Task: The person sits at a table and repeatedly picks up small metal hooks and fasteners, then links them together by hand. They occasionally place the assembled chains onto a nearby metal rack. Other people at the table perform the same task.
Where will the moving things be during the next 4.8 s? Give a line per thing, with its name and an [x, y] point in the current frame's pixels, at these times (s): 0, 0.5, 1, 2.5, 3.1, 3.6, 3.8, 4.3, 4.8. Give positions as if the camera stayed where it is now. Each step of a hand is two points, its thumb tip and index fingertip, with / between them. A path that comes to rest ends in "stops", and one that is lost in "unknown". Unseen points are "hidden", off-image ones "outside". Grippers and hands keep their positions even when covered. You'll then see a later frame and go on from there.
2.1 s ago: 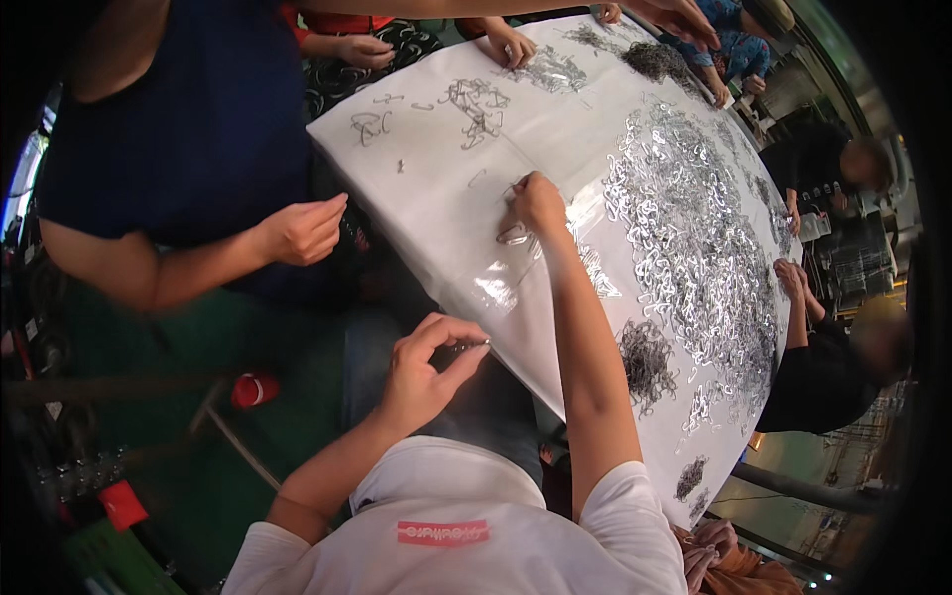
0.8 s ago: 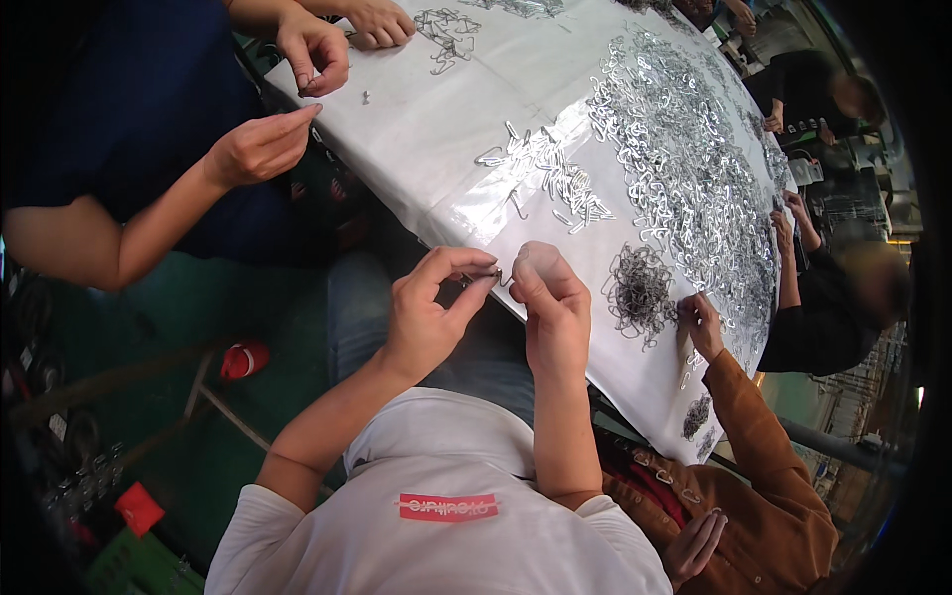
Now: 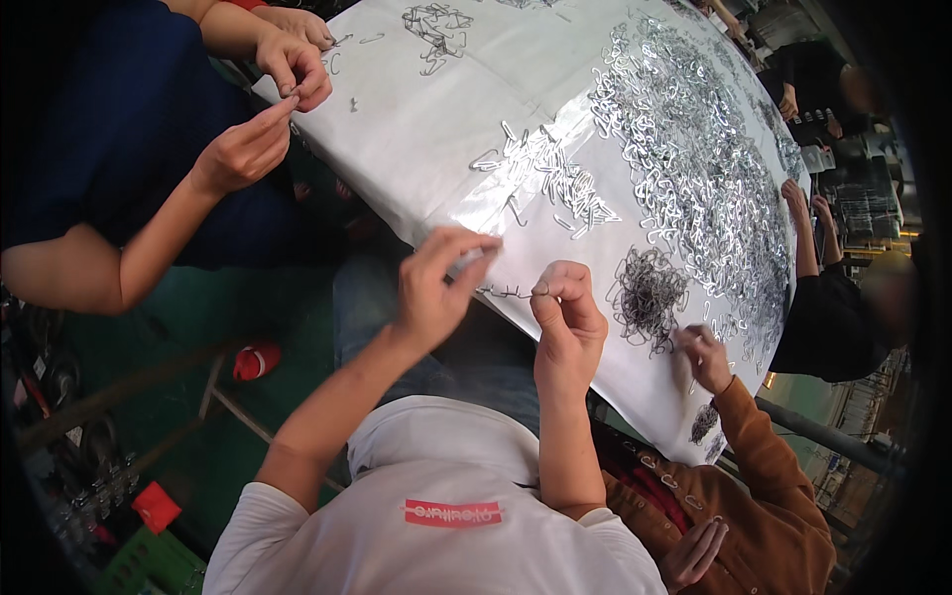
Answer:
chain of linked metal hooks: [509, 293] [503, 305] [490, 289] [474, 286] [507, 293] [495, 285] [494, 274] [452, 283] [465, 296]
flat silver link: [485, 164] [502, 165] [513, 274] hidden hidden hidden hidden hidden hidden
dark wire hook: hidden hidden hidden [505, 284] [531, 280] hidden hidden hidden hidden
flat silver link: hidden hidden [484, 167] [484, 167] [496, 157] [516, 255] [503, 260] hidden hidden
dark wire hook: hidden hidden hidden hidden hidden [488, 167] [488, 167] [488, 148] [507, 244]
left hand: [482, 258]/[488, 242] [494, 176]/[493, 168] [500, 281]/[499, 267] [481, 284]/[485, 270] [483, 165]/[489, 154] [504, 258]/[506, 245] [492, 265]/[496, 248] [453, 293]/[454, 281] [470, 304]/[470, 290]
right hand: [526, 297]/[534, 293] [517, 312]/[522, 305] [498, 294]/[503, 287] [514, 279]/[519, 276] [523, 287]/[527, 287] [504, 279]/[511, 276] [492, 284]/[501, 276] [495, 153]/[494, 152] [510, 253]/[524, 235]

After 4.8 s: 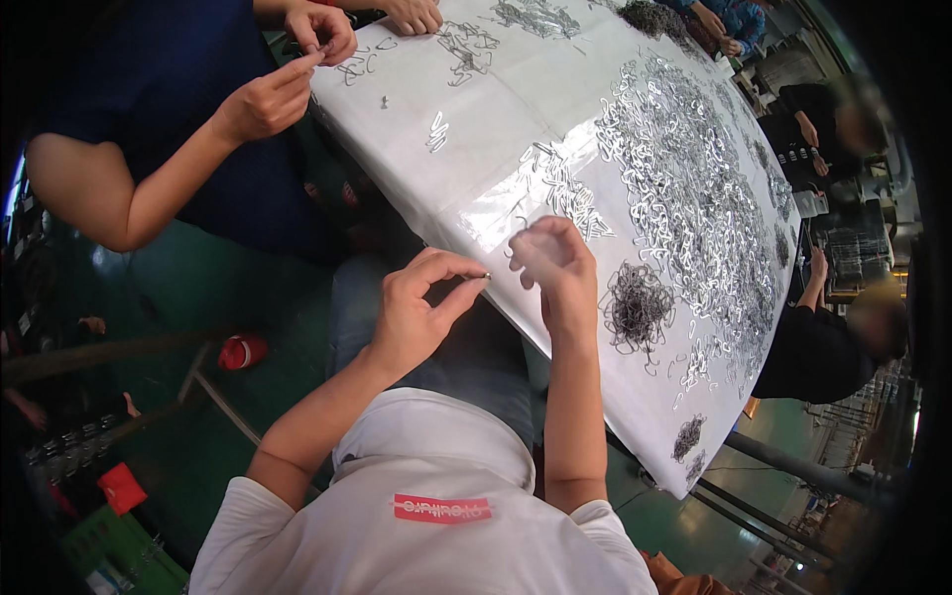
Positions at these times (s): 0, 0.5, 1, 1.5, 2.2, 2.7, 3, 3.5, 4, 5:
chain of linked metal hooks: [474, 277] [494, 279] [495, 282] [517, 286] [503, 284] [476, 253] [417, 245] [350, 275] hidden hidden
tangled clump of dark wire hooks: [646, 16] [646, 16] [646, 16] [646, 16] [646, 16] [646, 16] [646, 16] [646, 16] [640, 15] outside
dark wire hook: [521, 226] [516, 286] [524, 270] [562, 270] [528, 266] hidden hidden hidden hidden hidden
flat silver link: hidden hidden hidden hidden [526, 228] [480, 241] hidden hidden hidden hidden
left hand: [478, 286]/[480, 271] [494, 287]/[501, 265] [504, 282]/[510, 261] [519, 185]/[517, 174] [514, 241]/[515, 231] [468, 252]/[466, 237] [413, 253]/[413, 241] [357, 285]/[354, 274] [311, 295]/[303, 292] [335, 288]/[332, 278]
right hand: [518, 243]/[531, 230] [532, 281]/[552, 274] [538, 277]/[562, 279] [546, 291]/[574, 296] [519, 283]/[541, 284] [474, 274]/[497, 258] [578, 175]/[592, 165] [646, 64]/[652, 53] [636, 16]/[661, 2] outside

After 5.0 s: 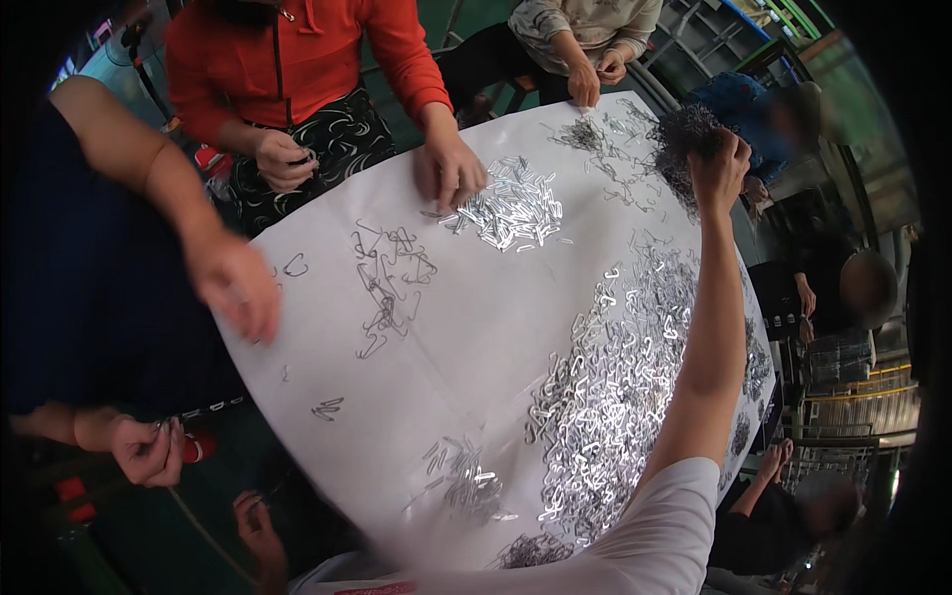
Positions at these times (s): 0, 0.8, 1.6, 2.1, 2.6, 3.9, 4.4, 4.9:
chain of linked metal hooks: hidden [291, 516] [312, 530] [309, 530] [306, 529] [320, 548] [341, 552] [354, 568]
tangled clump of dark wire hooks: [690, 140] [447, 354] [480, 329] [481, 325] [498, 328] stops
dark wire hook: hidden hidden hidden hidden hidden [411, 461] [385, 519] [363, 575]
left hand: [260, 506]/[257, 498] [294, 522]/[292, 520] [316, 533]/[312, 531] [312, 535]/[309, 534] [309, 533]/[305, 531] [320, 549]/[318, 549] [339, 555]/[338, 554] [350, 563]/[350, 562]
right hand: [695, 152]/[717, 129] [473, 373]/[504, 324] [504, 333]/[528, 299] [499, 331]/[523, 299] [517, 336]/[541, 311] [415, 464]/[416, 457] [382, 523]/[391, 517] [371, 574]/[385, 567]

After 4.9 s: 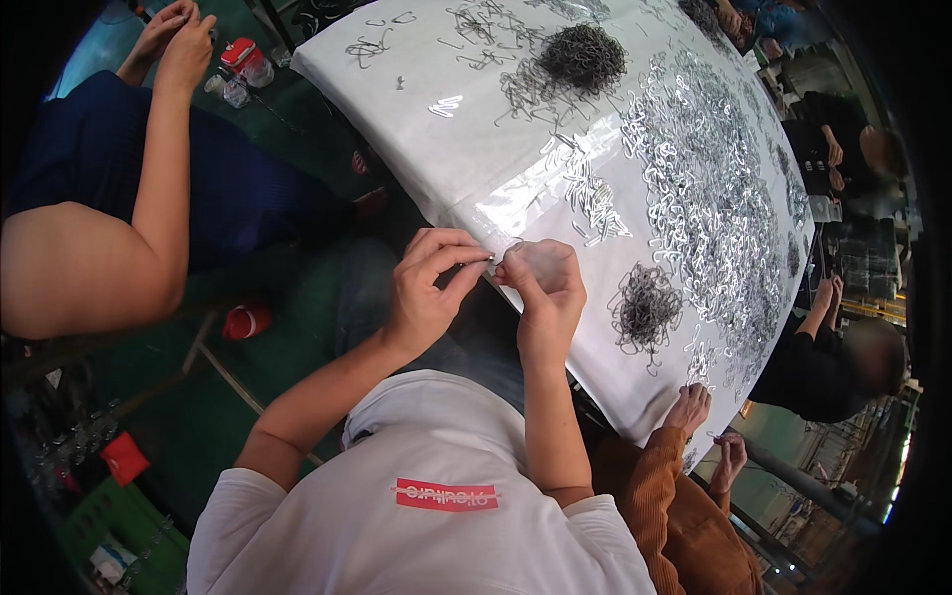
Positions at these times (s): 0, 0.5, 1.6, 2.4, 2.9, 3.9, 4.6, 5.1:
chain of linked metal hooks: [486, 263] [510, 288] [492, 244] [459, 248] [454, 268] [480, 279] [504, 292] [488, 286]
dark wire hook: [500, 266] [529, 288] hidden hidden hidden hidden hidden hidden
dark wire hook: hidden hidden hidden hidden [486, 133] [508, 280] [520, 293] [504, 279]
left hand: [477, 266]/[481, 255] [570, 227]/[572, 220] [489, 245]/[490, 230] [462, 258]/[462, 246] [458, 277]/[457, 266] [489, 287]/[496, 265] [552, 193]/[555, 182] [528, 200]/[531, 190]
right hand: [513, 256]/[527, 247] [522, 300]/[543, 304] [486, 259]/[505, 257] [509, 162]/[517, 148] [489, 128]/[496, 131] [521, 275]/[520, 271] [518, 298]/[519, 292] [504, 285]/[503, 280]

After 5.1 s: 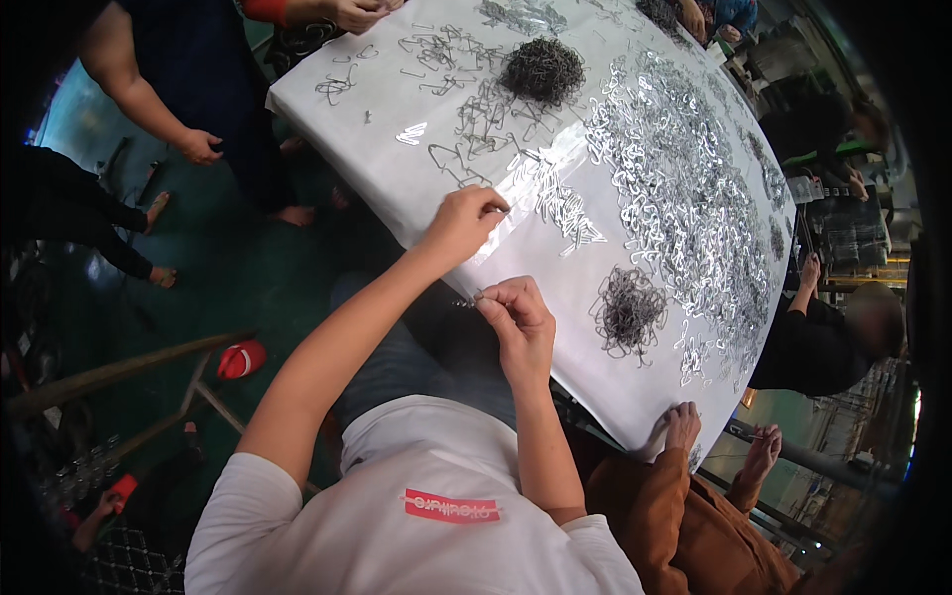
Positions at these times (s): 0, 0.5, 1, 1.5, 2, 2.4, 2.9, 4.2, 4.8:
chain of linked metal hooks: [464, 303] [451, 294] [436, 280] [448, 293] [446, 298] [452, 294] [476, 292] [475, 282] [441, 278]
flat silver link: [504, 210] [463, 267] hidden hidden hidden hidden hidden hidden hidden
dark wire hook: hidden hidden hidden [487, 180] [504, 195] [482, 292] [502, 284] hidden hidden
left hand: [499, 217]/[501, 208] [454, 275]/[456, 262] [440, 288]/[440, 276] [447, 300]/[449, 290] [454, 303]/[456, 293] [456, 300]/[460, 284] [466, 242]/[469, 230] [469, 277]/[472, 265] [447, 284]/[447, 272]
right hand: [479, 301]/[479, 296] [461, 294]/[464, 288] [493, 211]/[494, 206] [486, 178]/[493, 177] [505, 196]/[510, 191] [490, 290]/[507, 270] [496, 293]/[531, 294] [471, 294]/[491, 289] [463, 180]/[471, 177]

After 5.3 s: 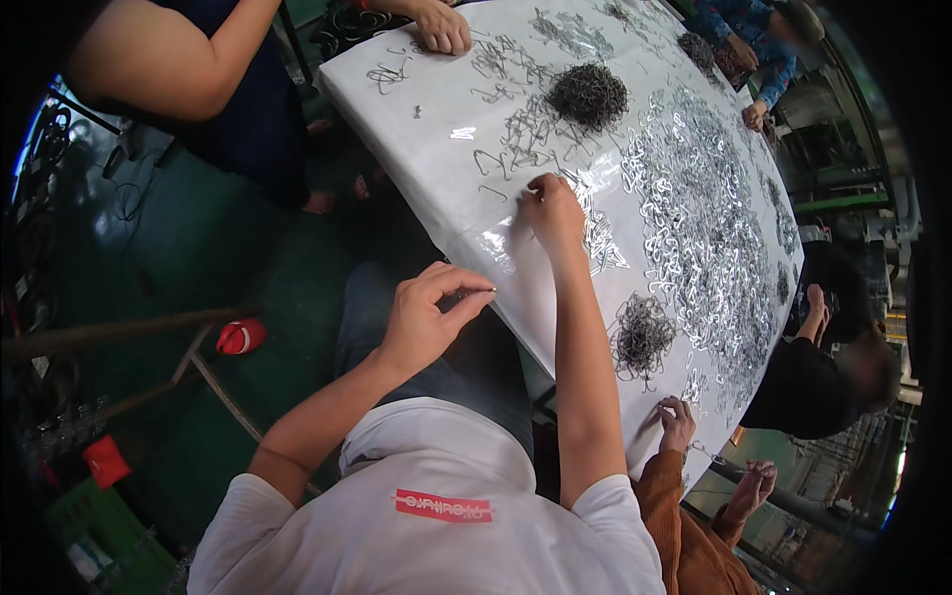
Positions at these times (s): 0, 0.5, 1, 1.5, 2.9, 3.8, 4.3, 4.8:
dark wire hook: hidden [506, 163] [511, 211] [519, 303] [516, 292] hidden hidden hidden
dark wire hook: hidden hidden hidden hidden hidden [563, 156] [554, 225] [552, 220]
left hand: [487, 297]/[489, 287] [491, 306]/[494, 296] [493, 303]/[498, 293] [501, 304]/[511, 282] [514, 269]/[516, 260] [479, 293]/[487, 278] [493, 299]/[496, 288] [505, 293]/[509, 279]
right hand: [526, 193]/[534, 188] [503, 167]/[514, 163] [516, 200]/[511, 204] [530, 296]/[531, 291] [508, 305]/[515, 297] [566, 153]/[574, 162] [563, 223]/[558, 221] [559, 242]/[547, 232]

